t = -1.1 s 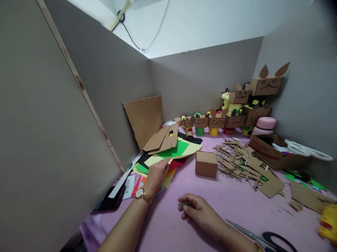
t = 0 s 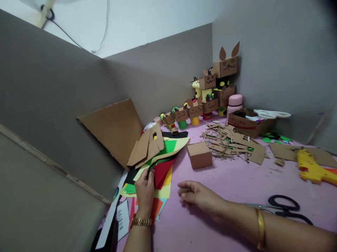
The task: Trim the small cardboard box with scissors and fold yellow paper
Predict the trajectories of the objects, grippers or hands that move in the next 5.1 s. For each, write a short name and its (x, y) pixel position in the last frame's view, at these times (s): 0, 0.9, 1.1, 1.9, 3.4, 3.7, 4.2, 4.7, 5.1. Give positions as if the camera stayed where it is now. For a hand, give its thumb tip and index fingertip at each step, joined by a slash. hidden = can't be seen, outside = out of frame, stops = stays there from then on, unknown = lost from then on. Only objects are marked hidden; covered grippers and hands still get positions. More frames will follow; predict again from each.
right hand: (179, 197)/(177, 187) (164, 184)/(163, 184) (163, 183)/(159, 182) (159, 174)/(158, 174) (160, 176)/(160, 174) (162, 177)/(160, 175) (164, 177)/(160, 174) (166, 180)/(160, 178) (165, 180)/(160, 179)

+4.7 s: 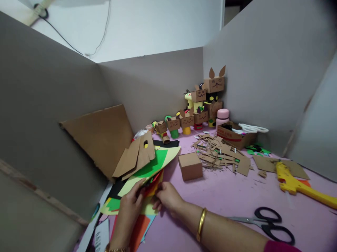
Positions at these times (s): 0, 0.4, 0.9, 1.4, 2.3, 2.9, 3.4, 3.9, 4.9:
left hand: (143, 190)/(147, 179) (142, 192)/(148, 181) (145, 201)/(152, 181) (140, 198)/(149, 179) (141, 190)/(146, 178) (142, 189)/(146, 179) (143, 189)/(146, 179) (143, 193)/(148, 179) (145, 190)/(150, 181)
right hand: (156, 194)/(149, 192) (154, 195)/(149, 193) (153, 189)/(145, 190) (154, 195)/(148, 194) (156, 188)/(154, 192) (158, 183)/(157, 190) (155, 187)/(155, 192) (157, 192)/(157, 195) (160, 192)/(159, 183)

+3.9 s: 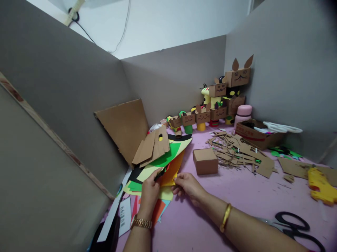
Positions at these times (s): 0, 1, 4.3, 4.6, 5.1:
small cardboard box: (205, 161) (205, 161) (207, 162) (211, 161) (212, 163)
left hand: (159, 179)/(163, 168) (161, 176)/(165, 169) (172, 169)/(165, 157) (182, 156)/(179, 154) (193, 156)/(192, 152)
right hand: (172, 180)/(172, 182) (174, 180)/(173, 172) (208, 174)/(196, 150) (217, 145)/(209, 138) (221, 150)/(209, 149)

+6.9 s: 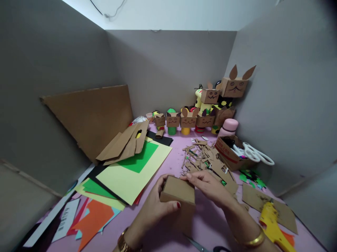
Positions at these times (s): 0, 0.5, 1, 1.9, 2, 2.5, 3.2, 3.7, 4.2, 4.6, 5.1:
small cardboard box: (178, 203) (173, 197) (175, 199) (176, 196) (174, 197) (170, 196) (165, 202) (167, 206) (171, 210) (171, 209) (170, 206)
black-handled scissors: (206, 249) (206, 249) (206, 249) outside outside (212, 239) (213, 204) (201, 200) (202, 204) stops
left hand: (180, 205)/(174, 179) (175, 193)/(168, 175) (179, 205)/(169, 174) (179, 198)/(170, 173) (177, 196)/(169, 173) (171, 193)/(165, 171) (167, 201)/(164, 177) (168, 217)/(167, 186) (170, 227)/(169, 186) (171, 226)/(170, 185) (169, 221)/(167, 184)
right hand: (186, 174)/(180, 185) (200, 191)/(199, 197) (219, 230)/(209, 214) outside outside unknown

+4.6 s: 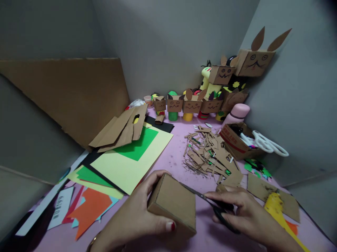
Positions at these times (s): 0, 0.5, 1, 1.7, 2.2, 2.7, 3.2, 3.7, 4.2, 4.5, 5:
small cardboard box: (173, 206) (172, 202) (172, 202) (172, 200) (172, 200) (172, 200) (174, 201) (176, 204) (182, 210) stops
left hand: (174, 228)/(171, 177) (171, 221)/(169, 176) (172, 222)/(169, 175) (171, 219)/(169, 175) (172, 219)/(169, 175) (173, 220)/(170, 175) (175, 222)/(171, 176) (179, 226)/(175, 179) (187, 236)/(182, 184) (190, 242)/(185, 186) (189, 239)/(184, 186)
right hand: (212, 213)/(200, 197) (216, 213)/(203, 194) (216, 213)/(202, 196) (220, 210)/(204, 199) (222, 209)/(205, 199) (221, 211)/(202, 195) (219, 210)/(205, 192) (217, 210)/(202, 193) (216, 212)/(198, 196) stops

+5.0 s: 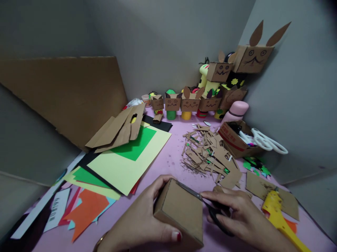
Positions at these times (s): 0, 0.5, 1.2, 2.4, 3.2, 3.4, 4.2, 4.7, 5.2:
small cardboard box: (180, 213) (179, 215) (181, 216) (180, 192) (204, 226) (191, 216) (167, 195) stops
black-handled scissors: (205, 201) (207, 199) (205, 201) (207, 189) (205, 185) (212, 180) (205, 209) (207, 211) (207, 212)
left hand: (183, 243)/(181, 186) (179, 247)/(179, 186) (181, 250)/(181, 187) (185, 195)/(173, 170) (193, 220)/(195, 181) (190, 208)/(185, 175) (168, 188)/(161, 159) stops
right hand: (215, 214)/(196, 197) (214, 213)/(197, 195) (215, 214)/(196, 198) (199, 197)/(198, 175) (201, 187)/(197, 170) (205, 181)/(203, 167) (209, 229)/(198, 211) (211, 230)/(199, 214) (211, 236)/(205, 224)

